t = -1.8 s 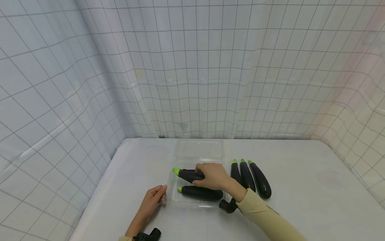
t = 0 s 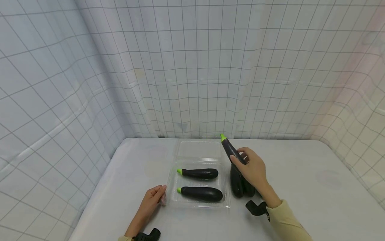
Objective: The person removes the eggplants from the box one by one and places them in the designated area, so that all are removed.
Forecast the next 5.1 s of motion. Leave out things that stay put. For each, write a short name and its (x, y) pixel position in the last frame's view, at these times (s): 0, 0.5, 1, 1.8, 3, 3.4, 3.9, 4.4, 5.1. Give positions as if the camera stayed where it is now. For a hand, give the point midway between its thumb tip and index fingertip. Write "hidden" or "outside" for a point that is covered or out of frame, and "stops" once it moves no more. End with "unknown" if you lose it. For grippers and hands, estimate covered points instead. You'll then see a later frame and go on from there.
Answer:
dark eggplant with green stem: (233, 154) (253, 153) (265, 160) (270, 173) (270, 177) stops
right hand: (227, 154) (248, 154) (260, 159) (264, 171) (265, 175) (266, 176) (266, 174) (264, 166) (239, 161)

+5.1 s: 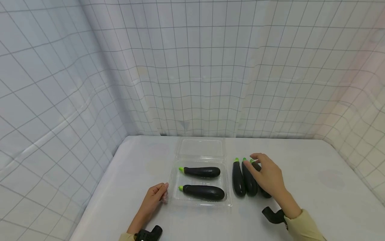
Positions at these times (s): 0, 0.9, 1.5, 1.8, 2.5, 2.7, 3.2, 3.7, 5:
dark eggplant with green stem: (203, 192) (203, 192) (203, 192) (203, 192) (202, 192) (203, 192) (203, 192) (202, 191) (197, 183)
right hand: (241, 160) (208, 176) (200, 184) (199, 186) (197, 192) (197, 193) (197, 193) (197, 193) (193, 184)

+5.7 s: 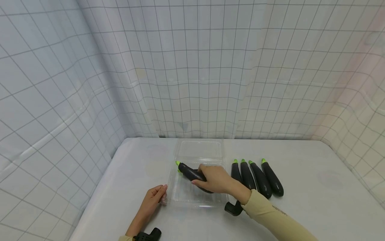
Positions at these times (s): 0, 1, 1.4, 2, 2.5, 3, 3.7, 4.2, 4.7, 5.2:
dark eggplant with green stem: (194, 176) (205, 162) (216, 159) (239, 154) (261, 150) (275, 154) (281, 166) (282, 172) (282, 175) (282, 175)
right hand: (190, 179) (199, 165) (210, 160) (233, 153) (254, 150) (269, 153) (274, 164) (276, 170) (276, 172) (276, 174)

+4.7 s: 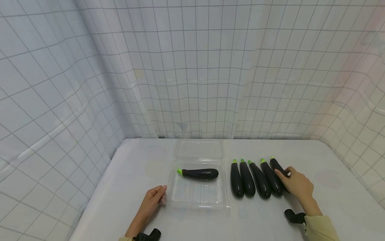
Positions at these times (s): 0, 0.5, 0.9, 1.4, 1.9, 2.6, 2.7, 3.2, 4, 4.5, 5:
right hand: (275, 172) (275, 173) (276, 174) (277, 175) (278, 173) (267, 164) (263, 163) (240, 158) (203, 165) (195, 171) (193, 174)

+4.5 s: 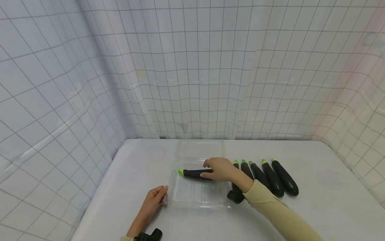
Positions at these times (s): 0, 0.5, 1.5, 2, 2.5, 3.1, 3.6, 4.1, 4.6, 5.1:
dark eggplant with green stem: (199, 174) (199, 174) (199, 177) (198, 178) (198, 178) (197, 175) (196, 167) (201, 159) (206, 156) (219, 153)
right hand: (197, 171) (194, 174) (195, 178) (193, 179) (193, 179) (193, 177) (193, 169) (197, 163) (201, 159) (213, 156)

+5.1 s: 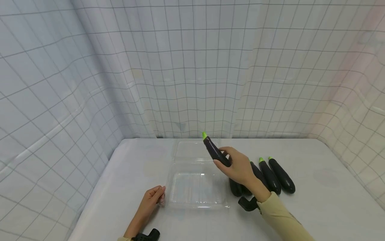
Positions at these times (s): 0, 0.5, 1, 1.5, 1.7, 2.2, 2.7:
dark eggplant with green stem: (216, 152) (237, 149) (260, 146) (282, 147) (287, 151) (288, 160) (287, 164)
right hand: (211, 156) (232, 152) (255, 148) (275, 149) (280, 152) (282, 161) (282, 166)

